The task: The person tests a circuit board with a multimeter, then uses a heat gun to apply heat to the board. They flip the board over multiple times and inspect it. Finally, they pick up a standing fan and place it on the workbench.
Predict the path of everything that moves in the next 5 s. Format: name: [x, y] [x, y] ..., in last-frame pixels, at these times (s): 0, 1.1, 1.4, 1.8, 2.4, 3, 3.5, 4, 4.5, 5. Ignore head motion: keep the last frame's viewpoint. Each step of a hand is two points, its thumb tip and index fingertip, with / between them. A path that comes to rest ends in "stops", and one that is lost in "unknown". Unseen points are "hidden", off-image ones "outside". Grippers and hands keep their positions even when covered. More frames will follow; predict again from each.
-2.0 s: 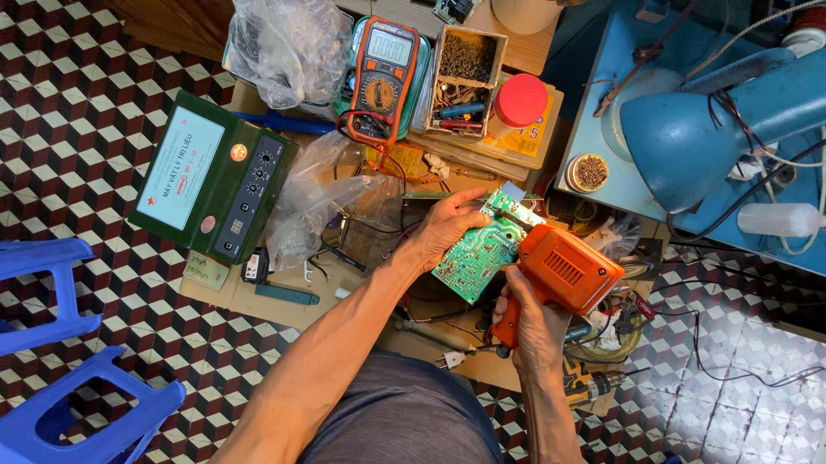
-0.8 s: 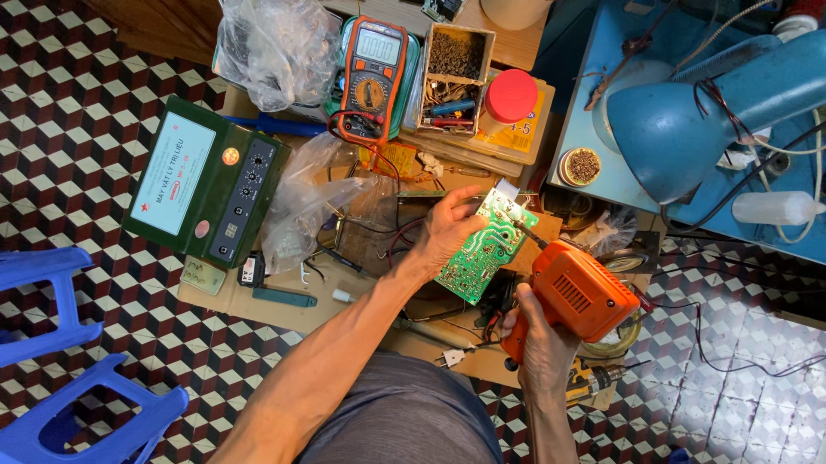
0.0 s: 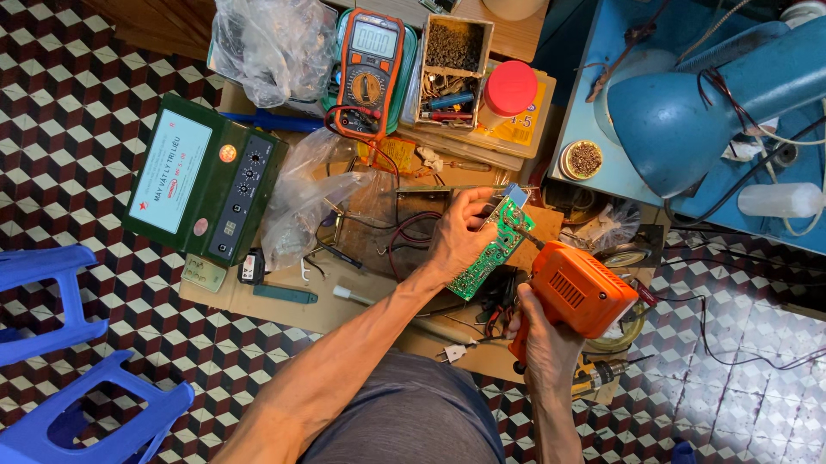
green and white circuit board: [494, 247] [508, 210] [508, 210] [511, 211] [513, 212] [516, 213] [525, 213] [513, 241] [524, 284] [530, 296]
orange soldering gun: [573, 294] [575, 291] [576, 291] [577, 294] [578, 295] [580, 297] [611, 370] [653, 394] [642, 339] [623, 331]
left hand: [494, 228]/[488, 191] [498, 223]/[501, 185] [497, 224]/[502, 187] [498, 223]/[505, 188] [496, 224]/[505, 191] [497, 223]/[508, 193] [514, 221]/[516, 188] [517, 221]/[509, 185] [534, 261]/[513, 225] [527, 272]/[507, 240]
right hand: [523, 290]/[530, 286] [525, 291]/[533, 285] [525, 291]/[533, 285] [526, 293]/[535, 286] [527, 293]/[533, 287] [528, 292]/[535, 285] [566, 360]/[590, 347] [635, 410]/[665, 426] [632, 357]/[668, 359] [615, 344]/[645, 346]

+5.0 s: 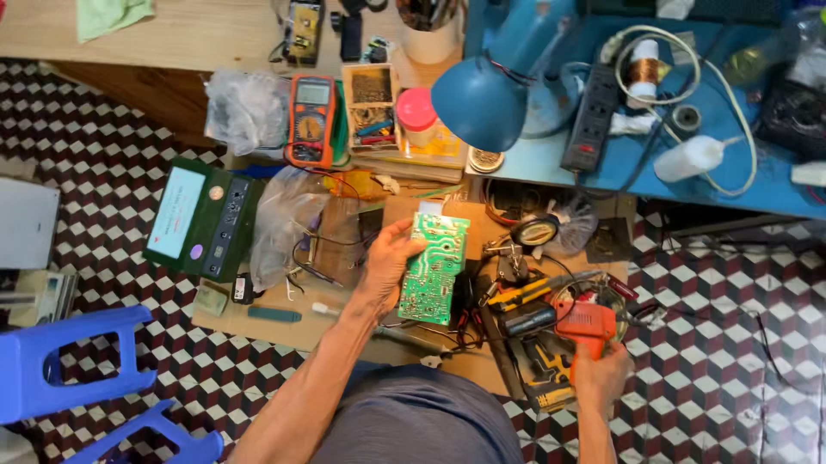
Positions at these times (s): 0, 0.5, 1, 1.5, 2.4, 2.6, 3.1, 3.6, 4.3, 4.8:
green and white circuit board: [434, 268] [411, 246] [407, 242] [408, 229] [384, 207] [383, 204] [380, 183] [390, 156] [399, 152] [401, 154]
orange soldering gun: [587, 327] [557, 329] stops
left hand: [420, 242]/[413, 223] [393, 223]/[389, 205] [391, 217]/[393, 203] [392, 232]/[407, 229] [374, 219]/[380, 205] [372, 219]/[378, 204] [371, 204]/[377, 192] [380, 179]/[386, 166] [388, 178]/[393, 167] [388, 180]/[396, 168]
right hand: [578, 341]/[614, 341] [439, 284]/[438, 275] [421, 274]/[424, 260] [437, 263]/[429, 247] [418, 259]/[421, 252] [417, 249]/[421, 245] [424, 216]/[429, 214] [436, 188]/[439, 189] [437, 186]/[443, 188] [439, 191]/[447, 194]

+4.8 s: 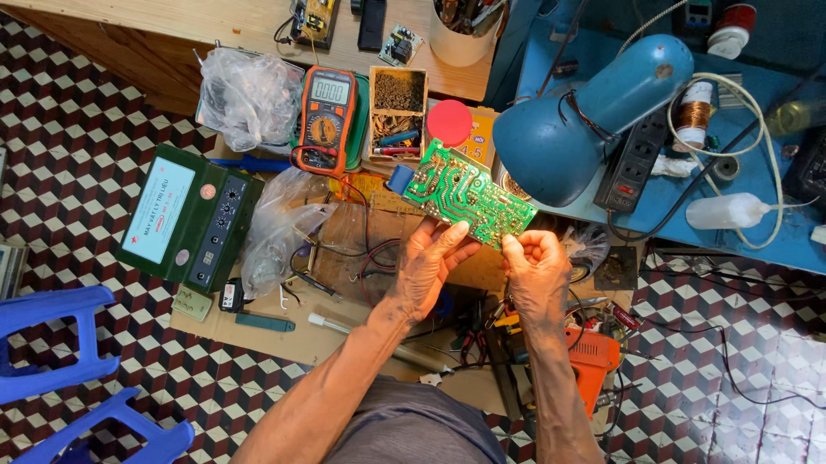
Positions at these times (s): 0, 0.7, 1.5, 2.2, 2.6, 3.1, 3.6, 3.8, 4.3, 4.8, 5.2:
green and white circuit board: [469, 196] [460, 204] [449, 236] [468, 235] stops
left hand: [459, 229]/[463, 211] [449, 228]/[450, 210] [445, 240]/[437, 239] [464, 269]/[463, 249] [466, 290]/[467, 282] [466, 291]/[467, 284] [467, 290]/[465, 286] stops
right hand: [508, 238]/[514, 240] [492, 272]/[506, 240] [495, 270]/[489, 262] [515, 265]/[503, 267] [506, 275]/[498, 276] [503, 263]/[497, 270] [505, 265]/[498, 270] [511, 275]/[499, 270] [501, 282]/[496, 271] stops

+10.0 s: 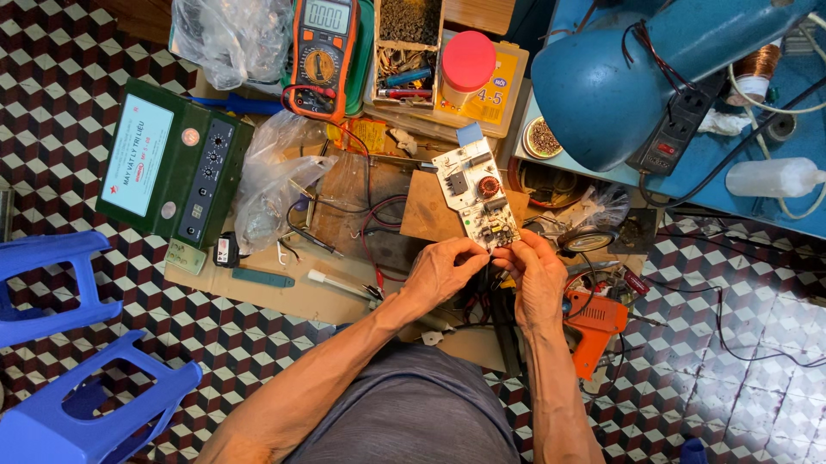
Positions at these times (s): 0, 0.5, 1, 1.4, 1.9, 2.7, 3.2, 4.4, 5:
green and white circuit board: [476, 192] [476, 198] [458, 203] [467, 212] [467, 212] [467, 212] [467, 212] [468, 203] [493, 189]
left hand: [484, 258]/[481, 254] [476, 265]/[474, 260] [441, 275]/[446, 260] [411, 279]/[419, 274] [369, 280]/[364, 290] [404, 275]/[398, 284] [427, 307]/[428, 311] [385, 293]/[383, 272] [422, 220]/[424, 203]
right hand: [520, 241]/[513, 230] [521, 245]/[508, 240] [506, 272]/[497, 266] [479, 280]/[473, 278] [445, 301]/[443, 295] [427, 314]/[415, 323] [445, 325]/[441, 307] [482, 212]/[503, 202] [504, 200]/[537, 181]

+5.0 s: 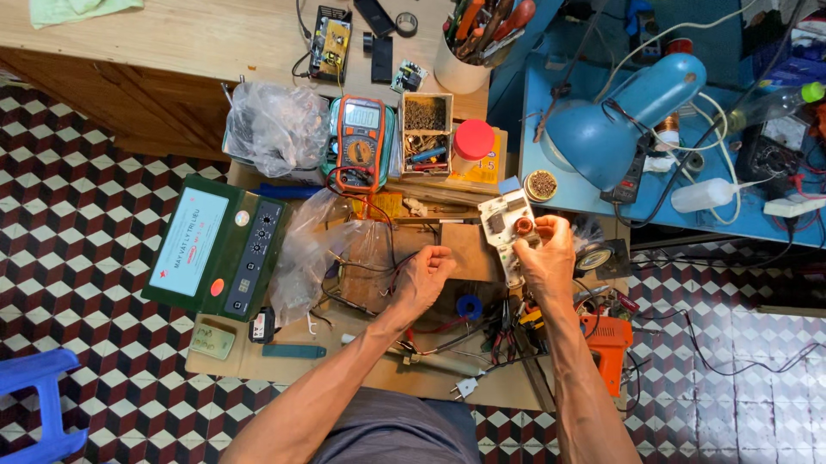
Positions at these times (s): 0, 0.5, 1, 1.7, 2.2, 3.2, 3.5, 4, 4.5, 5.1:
green and white circuit board: [508, 232] [441, 249] [410, 204] [284, 300] [322, 301] [228, 246] [237, 254] [240, 267] [243, 253] [209, 249]
long yellow and green display board: hidden hidden hidden [415, 236] [426, 259] [224, 201] [208, 235] [228, 234] [222, 233] [190, 227]
dark green therapy machine: [217, 249] [217, 249] [217, 249] [217, 249] [217, 249] [217, 249] [217, 249] [217, 249] [244, 253] [185, 223]
left hand: [451, 265]/[446, 255] [437, 246]/[440, 243] [394, 203]/[399, 191] [276, 262]/[299, 257] [323, 281]/[336, 278] [240, 248]/[209, 241] [215, 241]/[197, 236] [228, 253]/[196, 232] [220, 251]/[204, 223] [172, 238]/[188, 226]
right hand: [518, 240]/[538, 224] [442, 302]/[447, 272] [483, 282]/[500, 260] [461, 238]/[435, 243] [437, 312]/[437, 293] [355, 330]/[354, 300] [360, 336]/[359, 313] [334, 332]/[330, 319] [293, 272]/[302, 264] [240, 247]/[257, 241]

